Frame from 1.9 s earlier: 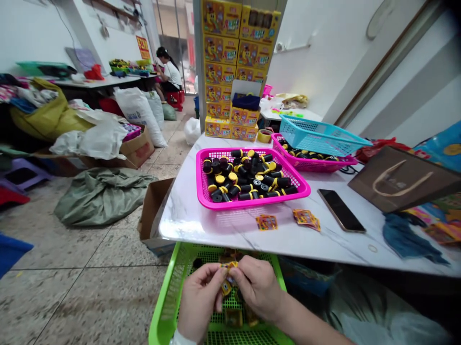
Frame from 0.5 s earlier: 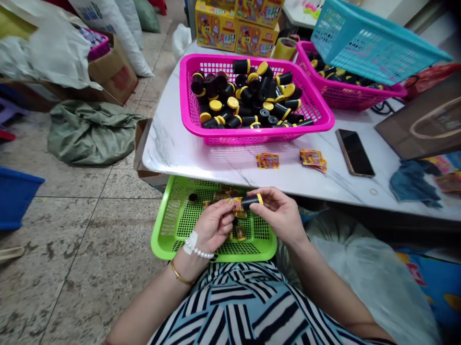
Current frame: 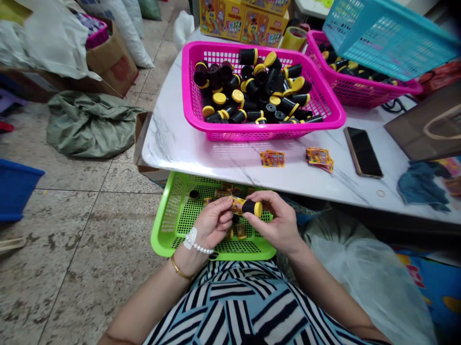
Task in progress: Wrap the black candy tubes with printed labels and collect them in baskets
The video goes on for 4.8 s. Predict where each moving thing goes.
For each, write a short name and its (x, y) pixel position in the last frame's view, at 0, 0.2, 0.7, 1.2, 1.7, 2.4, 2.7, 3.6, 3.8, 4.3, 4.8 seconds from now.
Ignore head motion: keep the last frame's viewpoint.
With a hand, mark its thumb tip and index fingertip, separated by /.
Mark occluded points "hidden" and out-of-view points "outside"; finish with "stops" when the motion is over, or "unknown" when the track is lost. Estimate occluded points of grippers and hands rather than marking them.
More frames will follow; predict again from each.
yellow printed label sleeve: (237, 205) (239, 204) (234, 221) (238, 218) (242, 220) (245, 226) (245, 230) (238, 227) (229, 218) hidden hidden
black candy tube with yellow cap: (251, 208) (250, 204) (239, 222) (243, 218) (246, 221) (248, 228) (247, 232) (239, 231) (229, 217) hidden hidden
yellow printed label sleeve: hidden hidden hidden hidden hidden hidden hidden hidden (270, 153) (268, 170) (246, 222)
left hand: (235, 200)/(231, 203) (236, 200)/(233, 204) (245, 219)/(242, 215) (241, 220)/(239, 215) (247, 226)/(248, 216) (243, 220)/(245, 222) (245, 220)/(245, 226) (242, 217)/(237, 234) (237, 217)/(228, 209) (251, 202)/(245, 196) (247, 211)/(244, 212)
right hand: (247, 214)/(252, 203) (245, 213)/(253, 200) (243, 228)/(242, 211) (248, 227)/(246, 213) (249, 231)/(253, 220) (254, 231)/(252, 224) (254, 234)/(253, 227) (249, 230)/(246, 231) (272, 185)/(268, 177) (274, 175)/(270, 172) (250, 213)/(250, 222)

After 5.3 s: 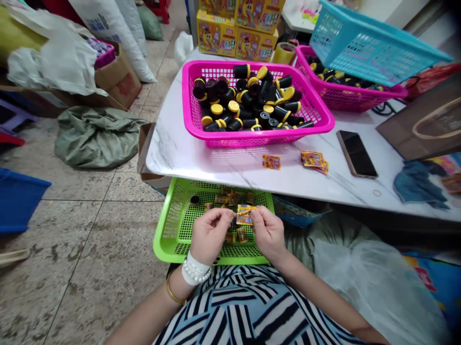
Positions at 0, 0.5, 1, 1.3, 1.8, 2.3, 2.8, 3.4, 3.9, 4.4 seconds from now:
yellow printed label sleeve: (245, 215) (239, 212) (228, 211) (225, 203) (264, 119) (254, 148) (268, 160) (270, 179) (259, 204) (257, 216)
black candy tube with yellow cap: hidden hidden hidden hidden hidden (298, 136) (288, 162) (285, 187) (263, 204) (260, 213)
left hand: (233, 212)/(236, 217) (229, 209)/(229, 211) (222, 209)/(214, 206) (228, 206)/(220, 205) (261, 120)/(250, 131) (257, 147)/(246, 155) (270, 156)/(256, 163) (266, 171)/(257, 177) (273, 212)/(266, 198) (263, 220)/(265, 207)
right hand: (253, 212)/(256, 228) (247, 212)/(252, 227) (238, 211)/(238, 225) (234, 203)/(234, 217) (287, 124)/(278, 124) (307, 141)/(303, 123) (293, 174)/(290, 154) (285, 199)/(285, 180) (268, 219)/(267, 194) (261, 220)/(264, 209)

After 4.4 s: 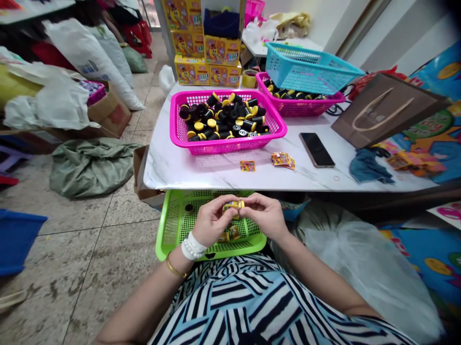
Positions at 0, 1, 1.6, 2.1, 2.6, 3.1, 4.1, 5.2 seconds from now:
yellow printed label sleeve: (233, 207) (229, 221) (229, 219) (227, 202) hidden hidden hidden hidden
black candy tube with yellow cap: (237, 206) (231, 224) (230, 222) (230, 207) hidden hidden hidden hidden
yellow printed label sleeve: (247, 166) (247, 166) (247, 166) (247, 166) (245, 165) (246, 164) (226, 205) (196, 204)
left hand: (238, 210)/(240, 201) (228, 214)/(231, 220) (229, 211)/(229, 225) (229, 197)/(229, 216) (233, 208)/(229, 203) (234, 195)/(233, 200) (215, 206)/(219, 211) (193, 204)/(195, 212)
right hand: (238, 211)/(241, 203) (235, 226)/(234, 222) (233, 226)/(231, 222) (234, 208)/(230, 201) (247, 168)/(247, 168) (247, 166)/(250, 168) (231, 201)/(234, 209) (200, 136)/(209, 142)

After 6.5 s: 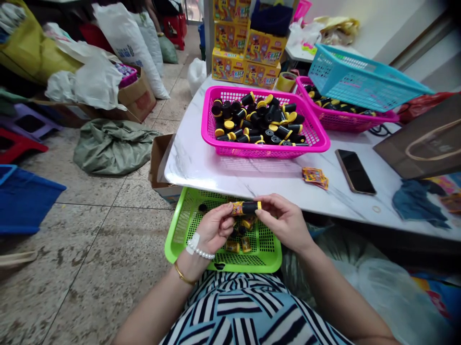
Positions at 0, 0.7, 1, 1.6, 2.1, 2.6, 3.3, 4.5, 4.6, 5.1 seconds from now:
yellow printed label sleeve: (237, 208) (233, 208) (233, 212) (236, 227) (254, 224) (255, 220) (254, 235) (251, 224) (250, 221) (252, 218)
black candy tube with yellow cap: (251, 207) (244, 211) (244, 216) (250, 231) (258, 226) (260, 222) (258, 238) (254, 225) (254, 223) (256, 219)
left hand: (236, 205)/(235, 207) (230, 203)/(229, 209) (228, 208)/(229, 212) (247, 228)/(245, 223) (253, 218)/(253, 218) (259, 218)/(255, 217) (254, 219)/(257, 223) (251, 216)/(251, 221) (254, 221)/(254, 219) (251, 218)/(252, 212)
right hand: (258, 210)/(255, 201) (248, 218)/(245, 209) (247, 221)/(243, 212) (257, 239)/(254, 226) (263, 232)/(263, 222) (268, 231)/(263, 215) (261, 243)/(261, 230) (254, 236)/(256, 224) (255, 230)/(257, 222) (258, 228)/(259, 218)

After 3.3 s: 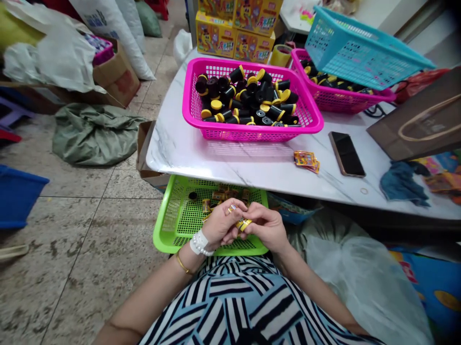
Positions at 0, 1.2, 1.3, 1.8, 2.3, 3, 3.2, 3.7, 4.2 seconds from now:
yellow printed label sleeve: (241, 222) (239, 212) (238, 209) (239, 206) (235, 212) (232, 217) (234, 214) (233, 217) (235, 223)
black candy tube with yellow cap: (244, 225) (241, 213) (242, 210) (244, 206) (240, 212) (236, 218) (238, 214) (236, 217) (237, 225)
left hand: (240, 207)/(245, 211) (238, 204)/(239, 209) (241, 208)/(241, 206) (238, 206)/(240, 200) (240, 215)/(239, 211) (239, 222)/(239, 215) (238, 217)/(239, 212) (234, 209)/(229, 218) (238, 222)/(238, 219)
right hand: (247, 230)/(248, 218) (241, 224)/(244, 212) (243, 218)/(245, 210) (245, 215)/(247, 205) (242, 220)/(243, 212) (239, 228)/(241, 219) (239, 222)/(241, 214) (238, 221)/(238, 215) (237, 224)/(238, 225)

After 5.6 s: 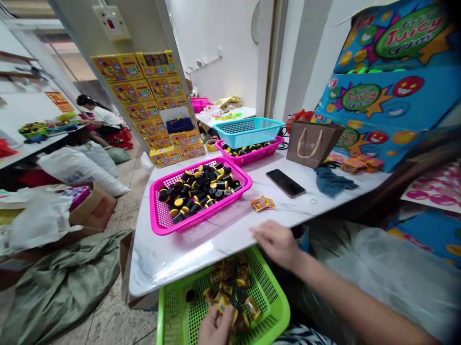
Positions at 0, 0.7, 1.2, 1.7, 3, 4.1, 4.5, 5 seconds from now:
stack of printed labels: (262, 203) (259, 203) (253, 210) (255, 210) (255, 214) stops
yellow printed label sleeve: hidden hidden hidden (244, 221) (242, 262) (235, 315) (230, 316) (215, 322)
left hand: (233, 301)/(235, 312) (226, 320)/(221, 314) (225, 318)/(223, 313) (230, 320)/(229, 313) (246, 279)/(247, 277) (225, 320)/(236, 323) (225, 317)/(229, 326) (213, 319)/(218, 326)
right hand: (255, 238)/(249, 237) (261, 209)/(256, 202) (245, 223)/(240, 213) (249, 241)/(245, 224) (252, 264)/(241, 260) (239, 301)/(248, 320) (235, 319)/(246, 332) (221, 320)/(238, 330)

